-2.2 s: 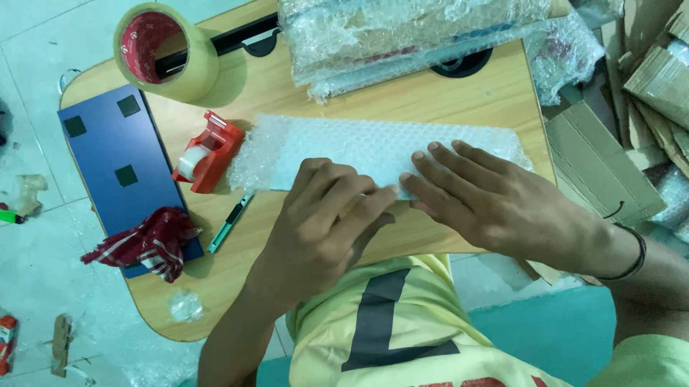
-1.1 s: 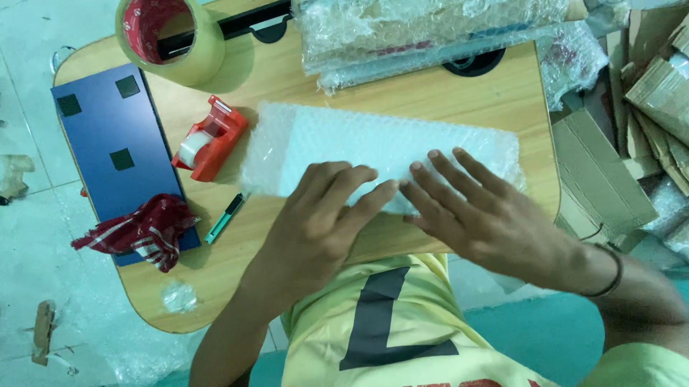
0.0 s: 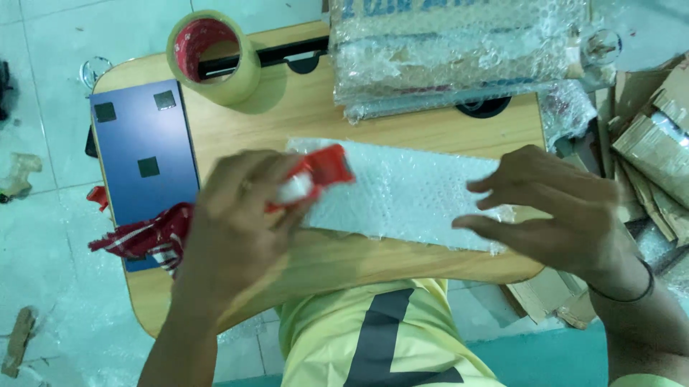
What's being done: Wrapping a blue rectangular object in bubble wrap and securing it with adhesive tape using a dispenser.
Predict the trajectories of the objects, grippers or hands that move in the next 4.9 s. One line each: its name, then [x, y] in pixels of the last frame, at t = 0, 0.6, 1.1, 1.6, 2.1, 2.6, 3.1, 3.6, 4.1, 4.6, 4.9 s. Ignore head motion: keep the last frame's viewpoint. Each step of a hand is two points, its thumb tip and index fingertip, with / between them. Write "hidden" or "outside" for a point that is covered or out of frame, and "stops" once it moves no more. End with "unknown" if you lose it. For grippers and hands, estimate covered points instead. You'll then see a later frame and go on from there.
flat bubble-wrapped rectangular package: [401, 195] [401, 195] [401, 195] [401, 195] [401, 195] [401, 195] [401, 195] [401, 195] [401, 195] [384, 203] [386, 193]
red tape dispenser: [310, 180] [394, 195] [392, 185] [382, 190] [381, 199] [385, 204] [283, 160] [235, 154] [236, 164] stops
left hand: [314, 197]/[297, 153] [370, 212]/[389, 176] [372, 197]/[392, 162] [352, 210]/[378, 170] [348, 218]/[377, 179] [348, 226]/[379, 182] [287, 187]/[276, 133] [240, 180]/[217, 120] [449, 267]/[449, 270] [451, 274]/[457, 274] [451, 274]/[453, 273]
right hand: [464, 229]/[488, 205] [420, 229]/[415, 197] [446, 223]/[428, 173] [436, 221]/[448, 217] [429, 220]/[442, 220] [431, 222]/[440, 221] [448, 225]/[437, 208] [473, 243]/[469, 124] [504, 259]/[469, 142] [472, 259]/[469, 217] [491, 240]/[481, 217]

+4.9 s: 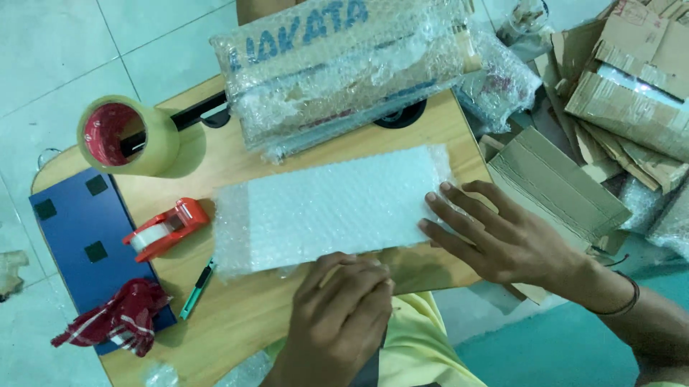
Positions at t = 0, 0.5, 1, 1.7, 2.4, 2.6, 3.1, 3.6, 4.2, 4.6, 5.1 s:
flat bubble-wrapped rectangular package: [334, 211] [328, 210] [330, 219] [317, 211] [324, 211] [354, 216] [358, 207] [373, 211] [301, 235] [321, 254] [339, 256]
left hand: [391, 291]/[388, 291] [394, 259]/[397, 239] [392, 264]/[395, 265] [397, 243]/[391, 234] [368, 286]/[362, 282] [256, 265]/[240, 246] [219, 273]/[202, 227] [259, 302]/[257, 305] [215, 292]/[225, 288] [232, 253]/[219, 291] [259, 232]/[266, 211]
right hand: [446, 236]/[424, 218] [438, 232]/[420, 221] [438, 239]/[422, 222] [435, 240]/[432, 215] [452, 255]/[438, 236] [481, 245]/[474, 228] [443, 269]/[432, 227] [288, 208]/[284, 173] [288, 207]/[290, 195] [317, 215]/[331, 214] [342, 185]/[306, 168]

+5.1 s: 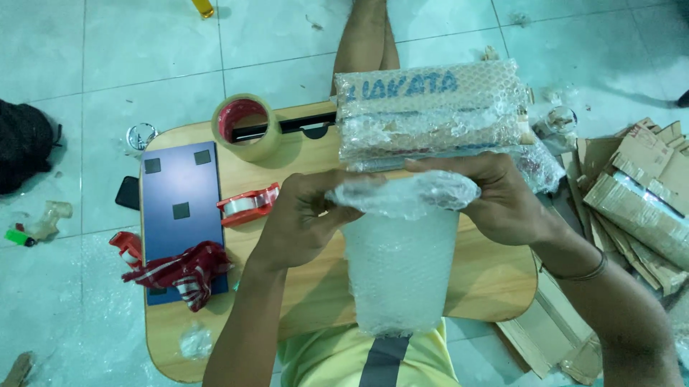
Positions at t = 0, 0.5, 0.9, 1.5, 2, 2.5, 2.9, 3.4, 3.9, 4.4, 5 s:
flat bubble-wrapped rectangular package: [401, 253] [411, 264] [412, 268] [405, 268] [398, 266] [390, 265] stops
red tape dispenser: [250, 204] [250, 204] [250, 204] [250, 204] [250, 204] [250, 204] [250, 204] [250, 204] [307, 196] [375, 229] [381, 231]
left hand: [366, 203]/[379, 188] [348, 253]/[389, 234] [349, 245]/[390, 236] [376, 273]/[392, 237] [373, 214]/[374, 197] [358, 201]/[361, 183] [365, 204]/[363, 205] [315, 196]/[308, 166] [309, 221]/[292, 174] [370, 245]/[365, 208] [356, 243]/[369, 208]
right hand: [431, 188]/[409, 167] [485, 231]/[445, 243] [472, 270]/[435, 241] [442, 243]/[423, 228] [434, 219]/[420, 215] [406, 202]/[384, 195] [404, 203]/[387, 199] [384, 217]/[384, 201] [382, 245]/[386, 208] [420, 241]/[412, 206] [390, 241]/[413, 243]

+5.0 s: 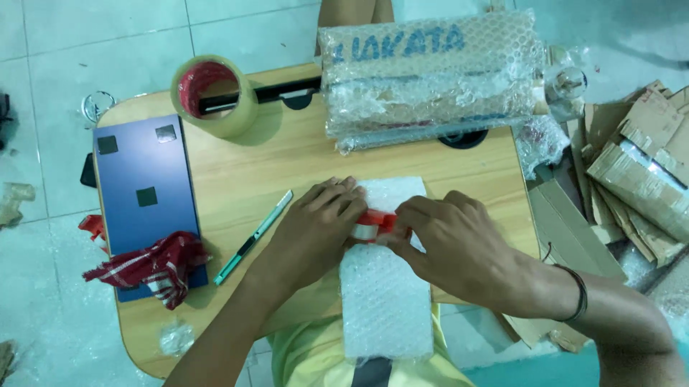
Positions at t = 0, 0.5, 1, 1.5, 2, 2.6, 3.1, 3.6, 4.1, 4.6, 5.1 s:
red tape dispenser: [376, 226] [377, 227] [380, 227] [381, 225] [379, 225] [376, 227] [378, 226] [373, 231] [372, 232] [252, 170] [249, 173]
left hand: [349, 236]/[363, 199] [350, 225]/[363, 201] [345, 226]/[365, 202] [352, 228]/[367, 198] [346, 229]/[368, 198] [343, 226]/[366, 198] [354, 227]/[370, 198] [351, 237]/[362, 204] [354, 241]/[358, 212] [260, 195]/[224, 172] [304, 207]/[314, 172]
right hand: [385, 238]/[410, 238] [428, 242]/[436, 253] [422, 242]/[436, 253] [415, 236]/[427, 244] [413, 228]/[417, 239] [413, 227]/[419, 239] [417, 230]/[421, 240] [466, 186]/[448, 190] [378, 181]/[369, 166] [376, 191]/[365, 176] [381, 192]/[361, 177]

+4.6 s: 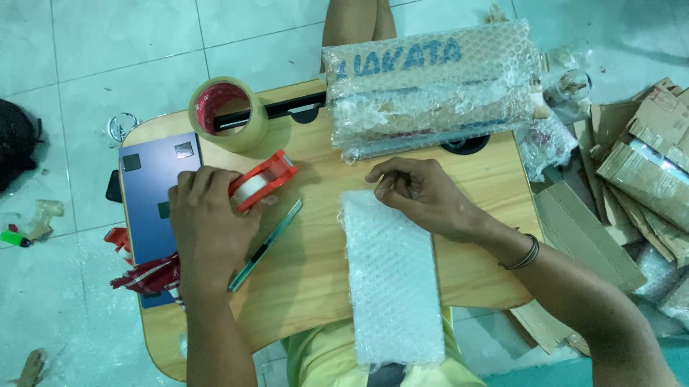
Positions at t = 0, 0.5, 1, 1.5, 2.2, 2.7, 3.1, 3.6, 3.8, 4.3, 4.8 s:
left hand: [271, 204]/[237, 183] [312, 214]/[321, 181] [359, 191]/[366, 190] [372, 199]/[380, 202] [356, 206]/[355, 208] [348, 227]/[355, 225] [355, 226]/[361, 225] [351, 234]/[368, 233] [350, 232]/[363, 236] [334, 271]/[347, 249] [329, 261]/[335, 250]
right hand: [381, 197]/[370, 183] [386, 198]/[367, 184] [398, 199]/[370, 153] [404, 206]/[373, 163] [378, 233]/[371, 220] [376, 236]/[372, 224] [375, 235]/[362, 216] [380, 241]/[362, 215] [373, 239]/[361, 216] stops

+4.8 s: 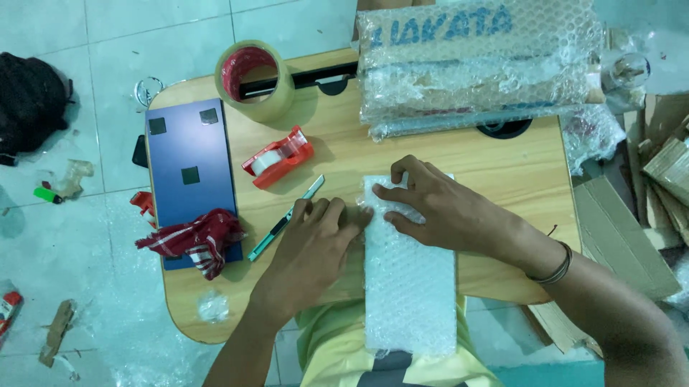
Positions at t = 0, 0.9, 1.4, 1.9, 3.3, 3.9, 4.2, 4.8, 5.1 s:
red tape dispenser: [278, 158] [351, 173] [376, 163] [369, 171] [367, 177] [371, 179] [372, 181] [340, 161] [309, 157]
left hand: [346, 242]/[352, 231] [341, 186]/[344, 156] [358, 171]/[373, 157] [356, 177]/[361, 155] [355, 193]/[354, 156] [358, 194]/[360, 157] [359, 196]/[360, 157] [328, 177]/[326, 140] [305, 182]/[295, 141]
right hand: [391, 218]/[380, 197] [416, 183]/[421, 174] [393, 181]/[402, 174] [408, 185]/[418, 186] [416, 191]/[418, 191] [417, 188]/[427, 192] [421, 193]/[431, 192] [433, 171]/[436, 176] [428, 174]/[423, 170]

